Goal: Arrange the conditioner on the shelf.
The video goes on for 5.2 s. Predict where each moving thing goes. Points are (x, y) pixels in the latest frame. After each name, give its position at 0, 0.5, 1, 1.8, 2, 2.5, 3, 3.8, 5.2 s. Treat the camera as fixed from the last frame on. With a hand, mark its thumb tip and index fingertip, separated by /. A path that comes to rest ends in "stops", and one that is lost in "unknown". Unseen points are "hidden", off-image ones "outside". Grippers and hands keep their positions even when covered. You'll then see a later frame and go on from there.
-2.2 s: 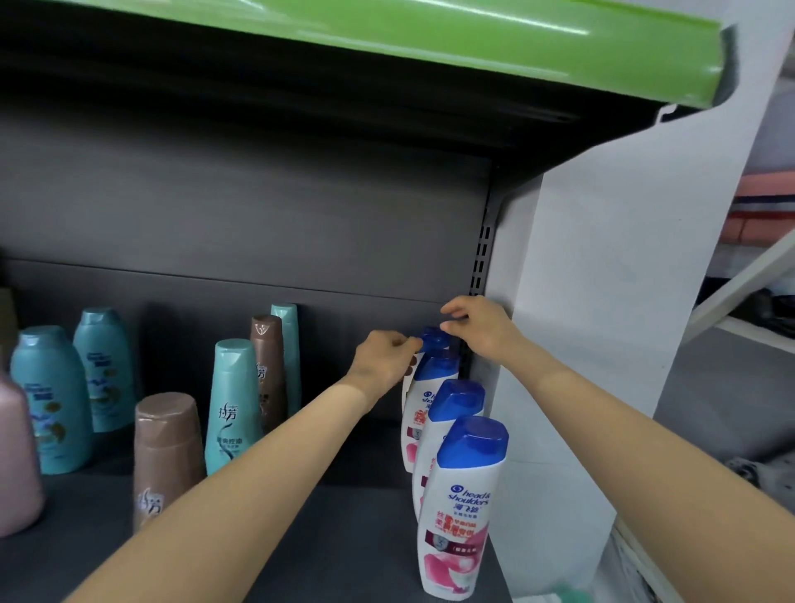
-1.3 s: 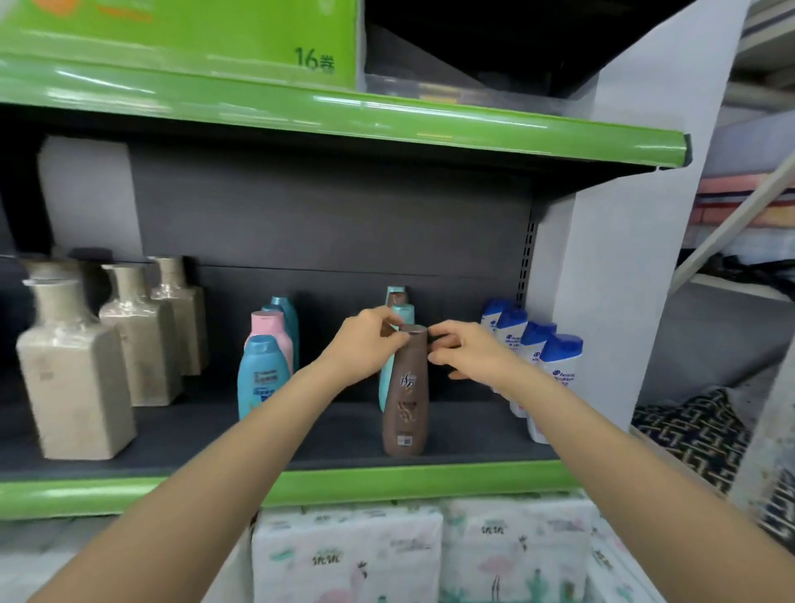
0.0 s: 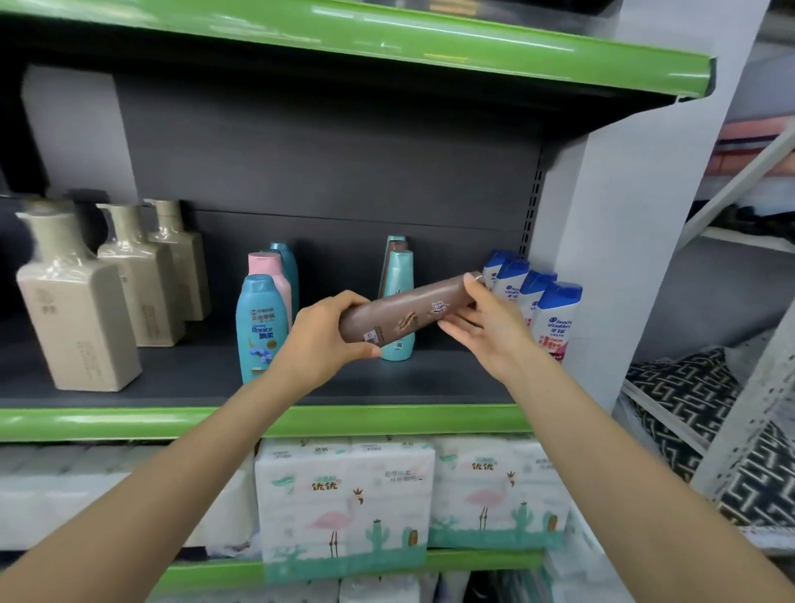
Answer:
brown conditioner bottle: (409, 311) (411, 317) (399, 321) (402, 319) (397, 317) (395, 317) (403, 324) (402, 323) (401, 346)
teal conditioner bottle: (399, 283) (399, 283) (399, 283) (399, 283) (399, 283) (399, 283) (399, 283) (399, 283) (384, 316)
left hand: (382, 350)/(372, 305) (358, 322)/(358, 321) (350, 348)/(336, 293) (342, 312)/(340, 296) (341, 324)/(339, 297) (339, 320)/(339, 310) (386, 337)/(382, 326) (399, 300)/(391, 283) (415, 280)/(419, 259)
right hand: (462, 280)/(456, 285) (462, 294)/(457, 294) (454, 323)/(456, 297) (461, 311)/(458, 300) (461, 302)/(454, 305) (457, 296)/(457, 291) (423, 275)/(424, 256) (408, 284)/(409, 258) (412, 256)/(406, 242)

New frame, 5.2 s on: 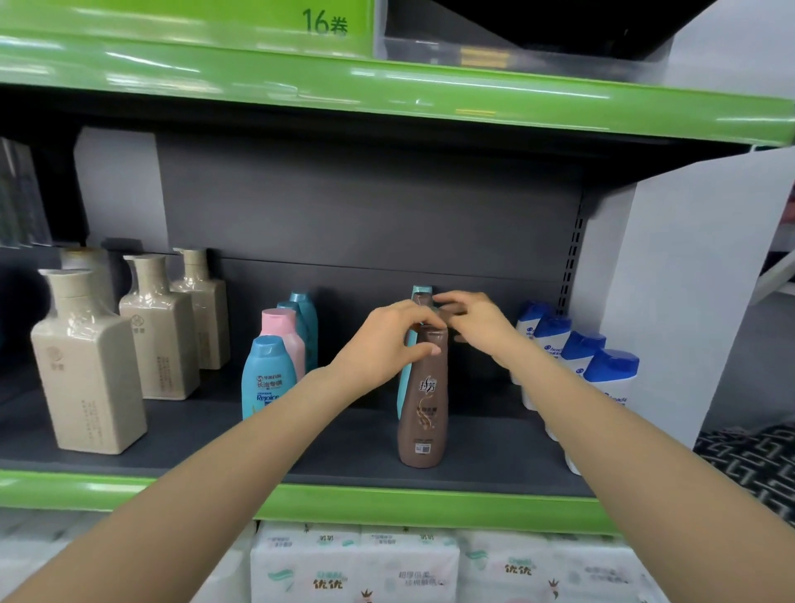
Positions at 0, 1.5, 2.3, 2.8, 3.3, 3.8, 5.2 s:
teal conditioner bottle: (405, 379) (482, 417) (464, 391) (467, 387) (457, 381) (454, 382) (486, 386)
left hand: (438, 346)/(444, 322) (491, 377)/(499, 341) (423, 411)/(435, 355) (419, 410)/(438, 373) (403, 420)/(409, 342) (401, 427)/(403, 352) (428, 354)/(435, 315)
right hand: (437, 314)/(431, 298) (529, 325)/(521, 322) (535, 338)/(523, 344) (553, 337)/(537, 327) (537, 345)/(521, 336) (534, 350)/(522, 327) (484, 336)/(500, 322)

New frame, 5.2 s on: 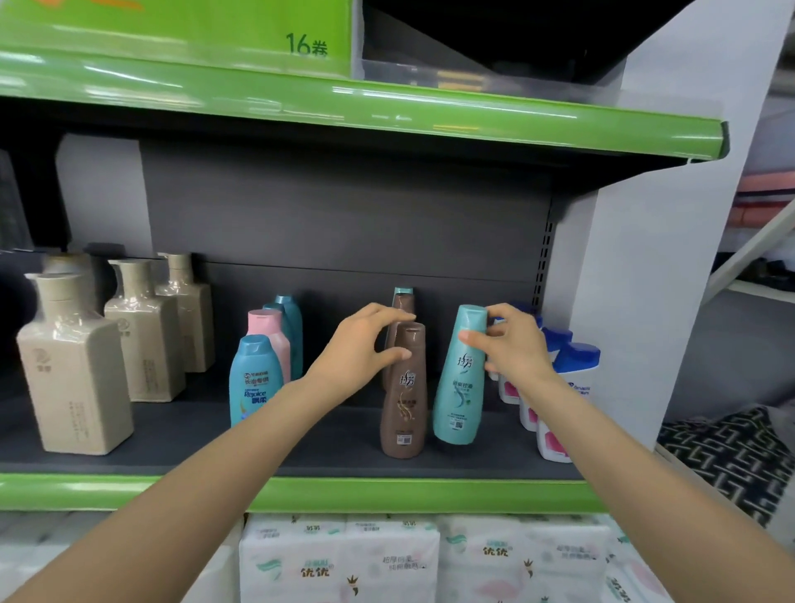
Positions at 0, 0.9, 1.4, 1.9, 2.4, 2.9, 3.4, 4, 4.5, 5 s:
teal conditioner bottle: (461, 377) (416, 321) (395, 325) (407, 317) stops
brown conditioner bottle: (401, 305) (401, 305) (401, 305) (401, 305) (401, 305) (404, 304) (434, 352) (477, 365) (449, 381) (426, 363)
left hand: (407, 349)/(413, 313) (408, 350)/(412, 326) (409, 350)/(412, 325) (408, 349)/(412, 324) (384, 294)/(390, 289) (403, 320)/(403, 306) (402, 316)/(401, 306) (451, 292)/(453, 283) (450, 380)/(445, 367) (399, 402)/(392, 375)
right hand: (459, 332)/(474, 319) (418, 308)/(416, 296) (403, 320)/(399, 300) (410, 322)/(405, 302) (430, 295)/(425, 289) (399, 302)/(400, 297) (429, 305)/(430, 301) (481, 285)/(479, 282) (497, 308)/(489, 309) (494, 316)/(484, 308)

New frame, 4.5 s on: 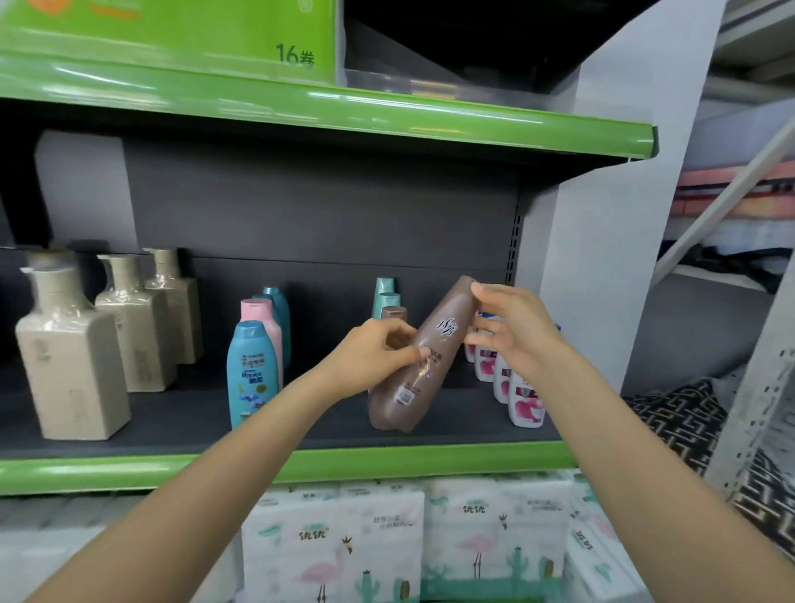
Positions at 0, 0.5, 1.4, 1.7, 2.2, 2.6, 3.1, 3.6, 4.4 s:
brown conditioner bottle: (429, 357) (406, 342) (413, 324) (405, 322) (409, 318) (426, 319) (443, 331) (445, 343) (416, 336)
left hand: (430, 352)/(425, 342) (386, 372)/(379, 349) (373, 364)/(362, 335) (367, 366)/(352, 309) (375, 356)/(358, 307) (374, 331)/(383, 345) (395, 347)/(399, 356) (372, 286)/(379, 284) (390, 295)/(383, 293)
right hand: (468, 289)/(462, 290) (467, 295)/(458, 290) (472, 298)/(464, 286) (467, 308)/(460, 287) (476, 299)/(468, 287) (480, 293)/(470, 289) (487, 285)/(483, 283) (442, 292)/(450, 288) (406, 296)/(417, 299)

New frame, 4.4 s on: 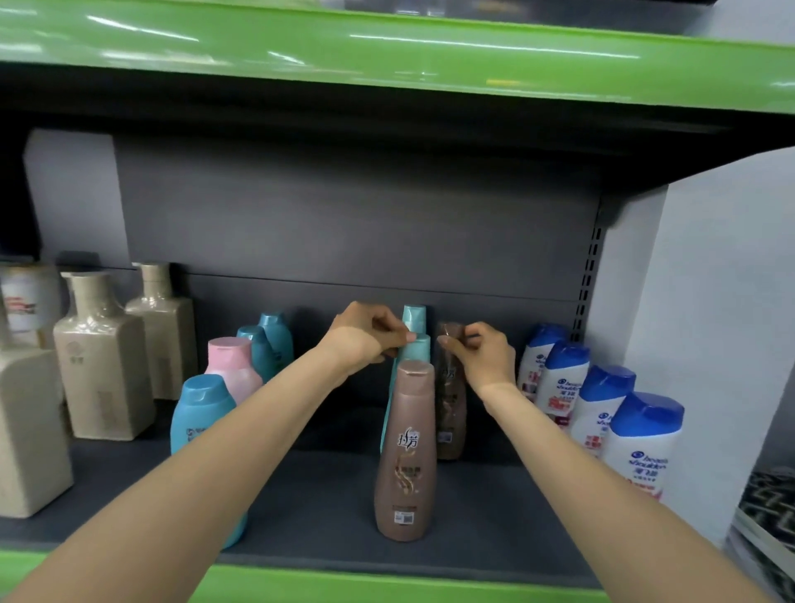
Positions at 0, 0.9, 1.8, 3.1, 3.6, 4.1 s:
brown conditioner bottle: (451, 392) (433, 375) (415, 325) (406, 341) stops
teal conditioner bottle: (414, 318) (414, 318) (414, 318) (436, 351) (474, 371) (567, 490)
left hand: (415, 337)/(405, 335) (412, 337)/(409, 337) (407, 344)/(414, 335) (407, 327)/(408, 318) (429, 284)/(439, 284) (569, 410)/(572, 364)
right hand: (440, 336)/(454, 340) (423, 333)/(419, 323) (416, 333)/(408, 322) (433, 323)/(439, 314) (473, 309)/(479, 297) (582, 353)/(581, 342)

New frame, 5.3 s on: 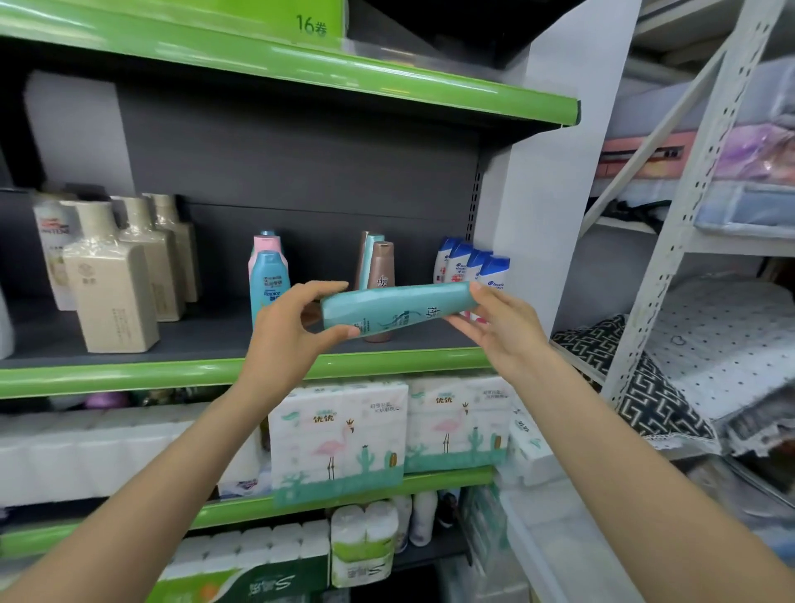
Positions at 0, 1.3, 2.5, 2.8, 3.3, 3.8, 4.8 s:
teal conditioner bottle: (397, 307) (377, 307) (417, 261) (401, 265) (392, 264) (381, 255) (365, 231)
left hand: (358, 327)/(347, 283) (337, 334)/(320, 295) (362, 217)/(365, 217) (356, 223)/(360, 222) (364, 232)/(369, 229) stops
right hand: (467, 286)/(457, 290) (445, 295)/(439, 285) (412, 232)/(422, 224) (391, 242)/(403, 237) (387, 239)/(389, 235) (376, 237)/(376, 232) (370, 252)/(365, 244)

